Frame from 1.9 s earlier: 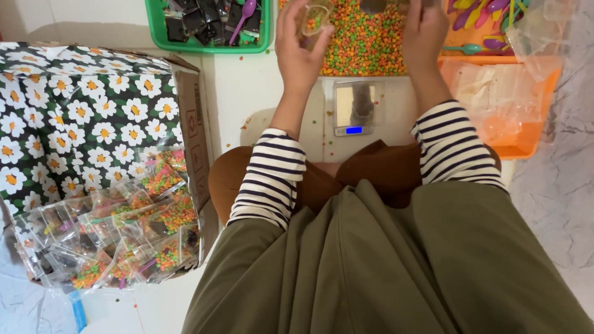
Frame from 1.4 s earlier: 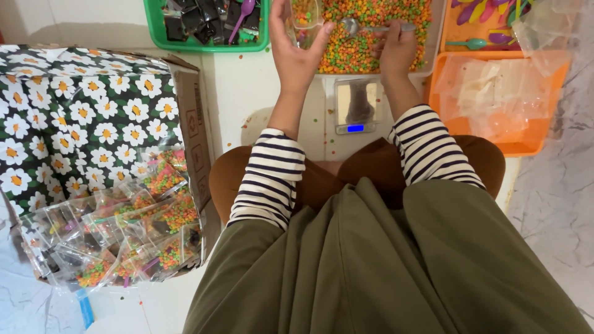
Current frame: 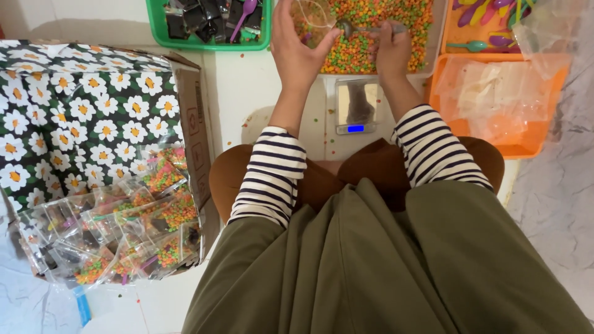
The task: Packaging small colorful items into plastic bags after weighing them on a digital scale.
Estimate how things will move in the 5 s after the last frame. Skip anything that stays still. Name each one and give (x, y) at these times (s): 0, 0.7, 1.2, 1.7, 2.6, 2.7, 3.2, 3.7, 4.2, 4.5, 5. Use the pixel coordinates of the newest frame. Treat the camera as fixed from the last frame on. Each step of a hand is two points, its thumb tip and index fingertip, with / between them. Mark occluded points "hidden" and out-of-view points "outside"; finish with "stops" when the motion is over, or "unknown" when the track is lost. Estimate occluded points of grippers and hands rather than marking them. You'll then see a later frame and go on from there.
clear zip bag of colorful pellets: (313, 20) (321, 23) (313, 49) (351, 112) (362, 98) (362, 98) (362, 98) (362, 98) (362, 98) (362, 98) (321, 102)
metal spoon: (368, 30) outside (387, 39) stops
left hand: (339, 29)/outside (345, 40)/outside (303, 47)/(310, 3) (356, 132)/(381, 68) (323, 113)/(326, 112) (326, 110)/(328, 107) (321, 103)/(318, 90) (295, 98)/(283, 90) (287, 102)/(278, 94) (304, 98)/(294, 96) (311, 111)/(311, 113)
right hand: (387, 25)/(382, 21) outside/(401, 1) (391, 54)/(390, 44) (395, 116)/(389, 96) (489, 140)/(488, 133) (487, 136)/(487, 130) (471, 117)/(468, 110) (480, 101)/(477, 117) (479, 104)/(473, 113) (476, 113)/(473, 104) (428, 135)/(426, 128)

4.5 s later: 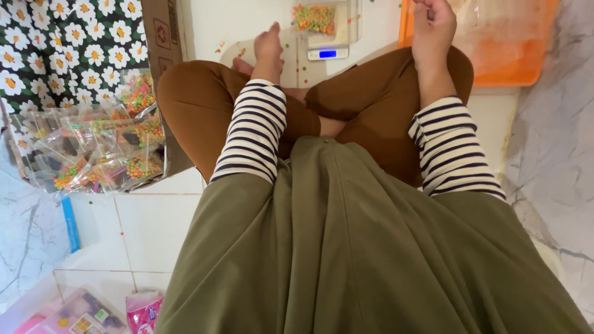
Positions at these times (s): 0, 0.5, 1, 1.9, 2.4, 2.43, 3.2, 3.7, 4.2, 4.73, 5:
clear zip bag of colorful pellets: (321, 19) (283, 19) outside outside outside outside outside (233, 12) (269, 34) (291, 64) (292, 66)
small black sachet: hidden hidden hidden hidden hidden hidden outside (219, 8) (259, 35) (285, 51) (291, 61)
small purple plastic spoon: hidden hidden hidden hidden hidden hidden hidden hidden (275, 44) (293, 60) (292, 68)
left hand: (274, 25)/(271, 32) (273, 25)/(275, 30) (228, 9)/outside outside outside outside outside (250, 14)/outside (289, 52)/(246, 6) (281, 49)/(278, 33) (285, 54)/(283, 42)
right hand: (419, 7)/outside (372, 29)/(368, 19) (225, 17)/outside outside outside outside outside (233, 8)/(233, 3) (279, 44)/(282, 39) (300, 48)/(308, 15) (300, 50)/(316, 8)

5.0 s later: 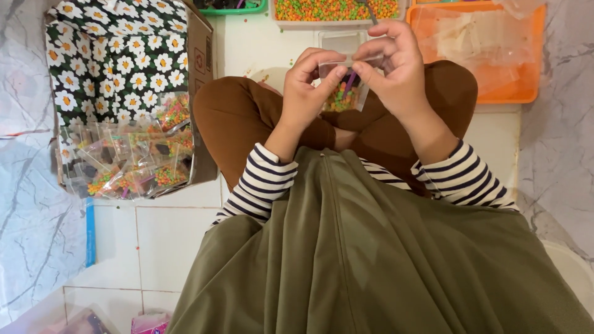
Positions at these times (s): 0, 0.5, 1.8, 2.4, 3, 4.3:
clear zip bag of colorful pellets: (345, 85) (345, 86) (341, 82) (237, 76) (168, 136) hidden
small black sachet: (349, 78) (346, 82) (341, 82) (236, 63) (162, 132) hidden
small purple plastic spoon: (349, 84) (349, 84) (345, 84) (241, 70) hidden hidden
left hand: (344, 72)/(343, 61) (346, 77)/(343, 68) (339, 78)/(338, 72) (226, 78)/(224, 74) (153, 129)/(153, 141) (289, 56)/(287, 49)
right hand: (357, 69)/(376, 32) (354, 74)/(370, 36) (356, 77)/(366, 33) (372, 75)/(371, 60) (360, 81)/(358, 69) (408, 56)/(408, 46)

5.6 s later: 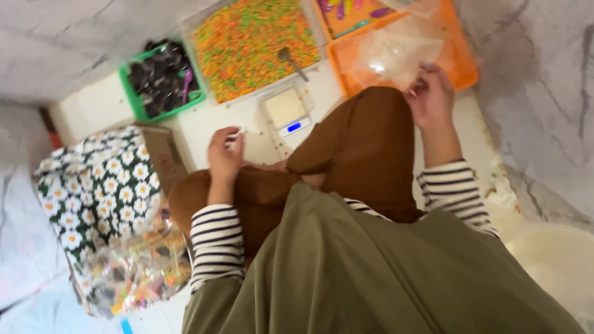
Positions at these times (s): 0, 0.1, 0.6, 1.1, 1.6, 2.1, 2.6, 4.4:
clear zip bag: (401, 54) (379, 58) (266, 113) (252, 137) (246, 138) (270, 153) (273, 131) (261, 65)
left hand: (242, 138)/(237, 131) (254, 135)/(252, 128) (237, 145)/(242, 141) (256, 155)/(256, 147) (274, 161)/(270, 165) (283, 145)/(254, 125) (255, 138)/(244, 113) (276, 72)/(242, 42)
right hand: (424, 75)/(426, 66) (409, 78)/(411, 69) (304, 127)/(307, 97) (263, 164)/(257, 148) (277, 149)/(273, 139) (278, 147)/(268, 148) (288, 141)/(284, 122) unknown

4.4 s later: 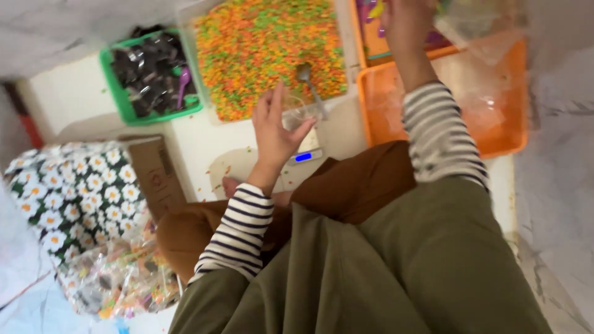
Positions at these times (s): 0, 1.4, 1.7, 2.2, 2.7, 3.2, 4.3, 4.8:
metal spoon: (310, 85) (316, 60) (307, 55) (288, 49) (280, 38) (309, 57) (299, 55) (303, 66)
clear zip bag: (299, 111) (225, 113) (224, 107) (233, 101) (230, 101) (238, 101) stops
left hand: (314, 119)/(280, 83) (248, 113)/(201, 97) (248, 108)/(199, 92) (252, 106)/(211, 87) (253, 105)/(207, 88) (258, 105)/(215, 86) stops

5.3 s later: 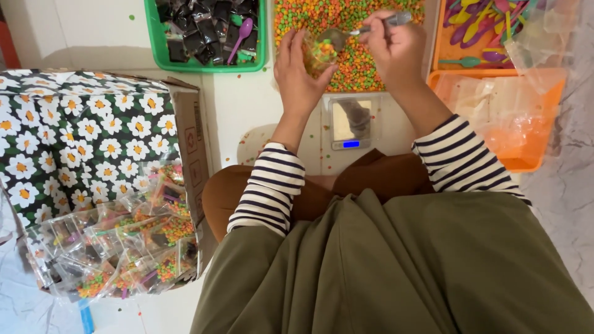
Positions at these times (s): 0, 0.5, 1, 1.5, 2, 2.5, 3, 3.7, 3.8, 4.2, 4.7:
metal spoon: (362, 31) (371, 43) (382, 33) (368, 45) (388, 18) (352, 33) (374, 44) (393, 20) (384, 16) (368, 28) (408, 53)
clear zip bag: (319, 52) (303, 53) (307, 49) (308, 50) (314, 53) (314, 52) (306, 53) (316, 54) (316, 54) (320, 54) (313, 59)
left hand: (336, 68)/(303, 32) (327, 59)/(285, 28) (329, 54)/(285, 26) (330, 54)/(286, 26) (337, 60)/(297, 28) (340, 63)/(298, 26) (331, 59)/(288, 28) (340, 63)/(298, 29) (340, 64)/(299, 29) (342, 65)/(301, 30) (324, 73)/(306, 27)
right hand: (377, 20)/(368, 19) (383, 37)/(374, 39) (401, 27)/(390, 29) (379, 39)/(370, 40) (418, 5)/(405, 12) (367, 24)/(360, 24) (384, 39)/(377, 38) (425, 6)/(409, 15) outside/(404, 14) (406, 8)/(392, 17) (417, 52)/(411, 48)

